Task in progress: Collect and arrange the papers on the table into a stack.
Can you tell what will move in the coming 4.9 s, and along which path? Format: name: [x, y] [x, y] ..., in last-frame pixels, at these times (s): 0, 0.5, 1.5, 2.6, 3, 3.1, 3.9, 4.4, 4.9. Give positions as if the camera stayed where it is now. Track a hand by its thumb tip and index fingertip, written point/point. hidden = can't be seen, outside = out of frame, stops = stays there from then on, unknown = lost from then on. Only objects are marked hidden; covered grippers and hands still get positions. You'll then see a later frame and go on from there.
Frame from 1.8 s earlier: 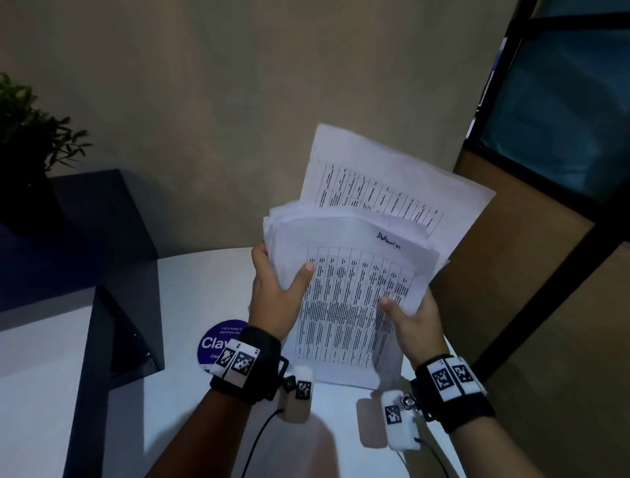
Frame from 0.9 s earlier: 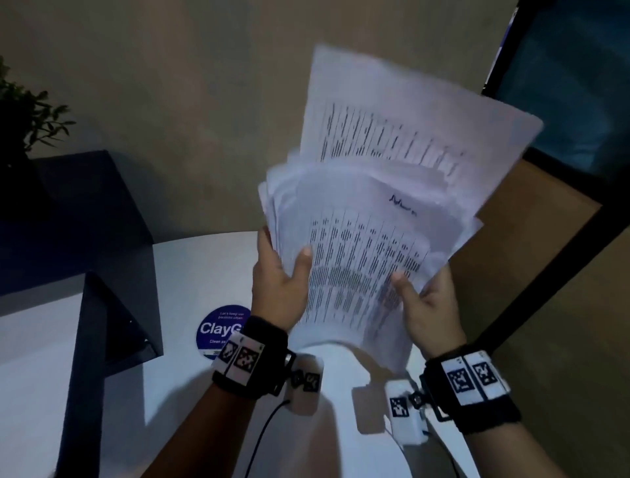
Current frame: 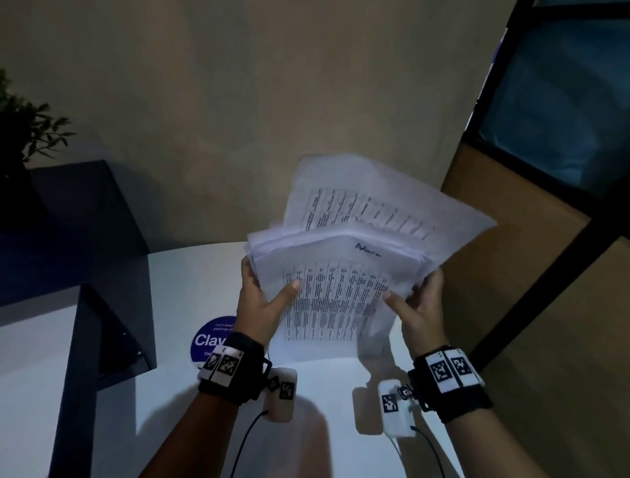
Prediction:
stack of white printed papers: [340, 281] [331, 280] [368, 332] [347, 323] [348, 327] [345, 338] [339, 317] [339, 321] [338, 308]
left hand: [299, 283]/[270, 252] [283, 271]/[273, 255] [308, 350]/[297, 305] [258, 316]/[257, 294] [249, 324]/[254, 313] [248, 337]/[251, 330] [271, 315]/[268, 301] [256, 319]/[252, 306] [263, 309]/[259, 293]
right hand: [381, 295]/[408, 261] [375, 295]/[379, 274] [391, 305]/[384, 294] [426, 332]/[430, 321] [428, 324]/[427, 312] [425, 331]/[425, 317] [405, 330]/[414, 317] [414, 332]/[426, 309] [403, 327]/[417, 303]

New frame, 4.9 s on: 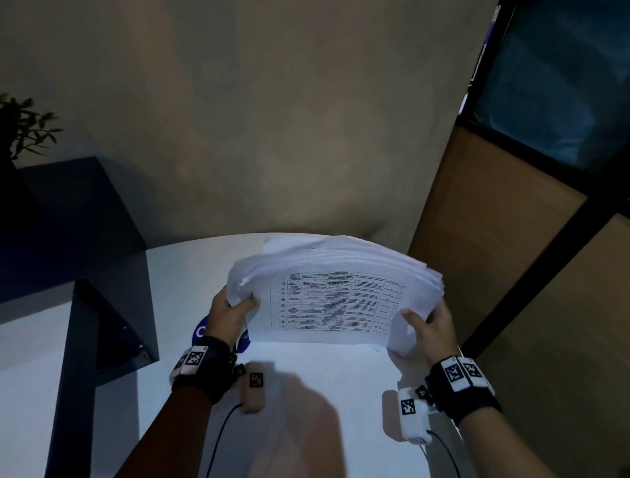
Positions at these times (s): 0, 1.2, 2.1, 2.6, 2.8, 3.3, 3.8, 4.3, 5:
stack of white printed papers: [336, 295] [337, 298] [345, 300] [353, 307] [352, 307] [350, 303] [353, 306] [355, 292] [351, 300]
left hand: [261, 299]/[257, 284] [244, 318]/[248, 310] [255, 313]/[254, 267] [258, 316]/[266, 298] [258, 306]/[262, 286] [260, 320]/[257, 269] [273, 316]/[275, 302] [274, 297]/[280, 281] [288, 220]/[268, 240]
right hand: [401, 312]/[414, 287] [408, 314]/[417, 291] [420, 322]/[410, 296] [418, 321]/[423, 301] [417, 318]/[423, 300] [417, 315]/[420, 299] [415, 322]/[429, 293] [423, 304]/[428, 288] [418, 319]/[427, 298]

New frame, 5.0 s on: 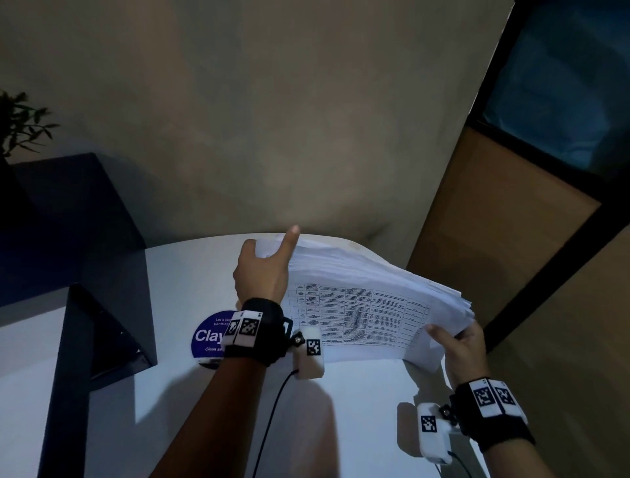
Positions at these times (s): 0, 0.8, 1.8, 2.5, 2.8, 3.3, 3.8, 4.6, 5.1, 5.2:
stack of white printed papers: [356, 307] [357, 311] [359, 313] [330, 270] [352, 274] [339, 280] [339, 277] stops
left hand: [293, 225]/[271, 244] [286, 236]/[265, 253] [282, 311]/[261, 285] [287, 270]/[274, 258] [306, 268]/[304, 248] [299, 279]/[276, 251] [299, 260]/[272, 236] [298, 252]/[278, 231] stops
right hand: [424, 327]/[433, 306] [429, 328]/[438, 304] [425, 312]/[426, 298] [409, 326]/[410, 296] [387, 282]/[402, 248] [371, 291]/[409, 257] [388, 268]/[426, 234] [394, 261]/[406, 237] [394, 261]/[437, 230] [394, 262]/[434, 233]

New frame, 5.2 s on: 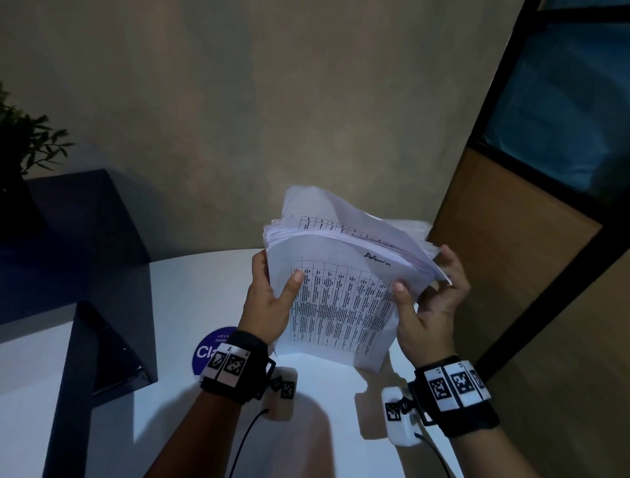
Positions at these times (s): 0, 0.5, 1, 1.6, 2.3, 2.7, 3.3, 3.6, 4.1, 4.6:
stack of white printed papers: [344, 293] [345, 303] [343, 298] [345, 300] [345, 294] [341, 295] [348, 311] [350, 314] [348, 312] [344, 298]
left hand: [300, 271]/[282, 250] [304, 273]/[287, 250] [308, 285]/[289, 263] [309, 284]/[283, 258] [295, 207]/[293, 230] [290, 207]/[291, 232] [301, 221]/[290, 222] [299, 232]/[291, 220] [319, 279]/[292, 245] [300, 281]/[290, 270]
right hand: [397, 283]/[437, 256] [401, 279]/[389, 274] [375, 298]/[403, 269] [381, 301]/[405, 277] [384, 302]/[401, 279] [378, 298]/[403, 271] [385, 299]/[401, 276] [386, 302]/[402, 279] [390, 295]/[410, 267] [385, 299]/[400, 272]

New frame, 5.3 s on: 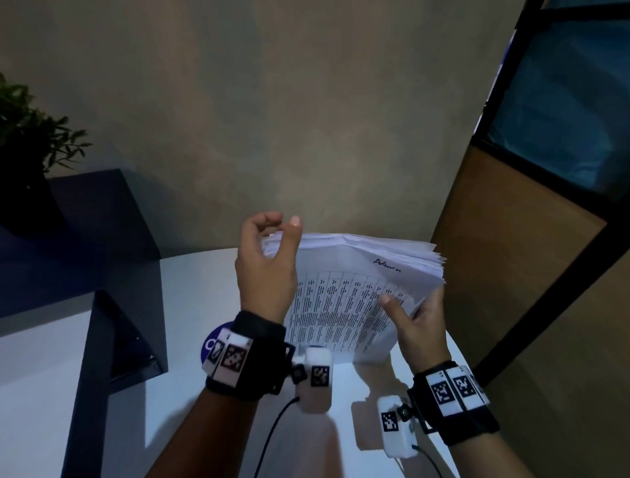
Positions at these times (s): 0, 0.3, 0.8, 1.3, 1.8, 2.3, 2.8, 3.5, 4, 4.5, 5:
stack of white printed papers: [344, 302] [343, 296] [342, 295] [341, 294] [340, 294] [342, 295] [368, 317] [346, 324] [352, 322] [350, 320] [351, 313]
left hand: [294, 226]/[282, 222] [290, 215]/[291, 224] [283, 219]/[286, 225] [294, 247]/[280, 226] [301, 263]/[294, 243] [311, 288]/[286, 270] [305, 282]/[305, 255] [278, 332]/[260, 305] [283, 314]/[262, 289] [257, 278]/[264, 277] [288, 310]/[276, 282]
right hand: [380, 299]/[411, 266] [405, 259]/[421, 244] [413, 233]/[399, 252] [422, 231]/[425, 265] [385, 281]/[393, 261] [373, 310]/[375, 294] [402, 293]/[382, 271] [401, 339]/[417, 316] [416, 329]/[441, 310] [442, 295]/[435, 305] [417, 327]/[436, 302]

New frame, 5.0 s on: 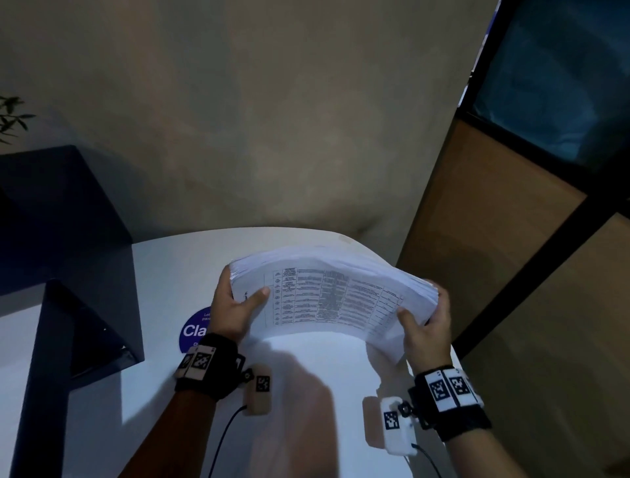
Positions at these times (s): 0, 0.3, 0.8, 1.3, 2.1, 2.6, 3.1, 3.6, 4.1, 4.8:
stack of white printed papers: [332, 294] [335, 294] [332, 292] [329, 288] [327, 289] [325, 284] [326, 285] [317, 278] [320, 295] [323, 293]
left hand: [266, 293]/[253, 265] [272, 293]/[258, 267] [263, 282]/[248, 257] [265, 289]/[253, 260] [255, 296]/[244, 272] [288, 260]/[305, 237] [282, 254]/[260, 221] [281, 279]/[264, 264] [274, 257]/[250, 228] [245, 212]/[261, 236]
right hand: [399, 306]/[418, 280] [401, 302]/[422, 282] [401, 304]/[428, 278] [396, 296]/[415, 279] [387, 306]/[413, 283] [348, 260]/[346, 236] [374, 246]/[380, 222] [352, 280]/[361, 267] [374, 264]/[399, 241] [397, 222]/[379, 250]

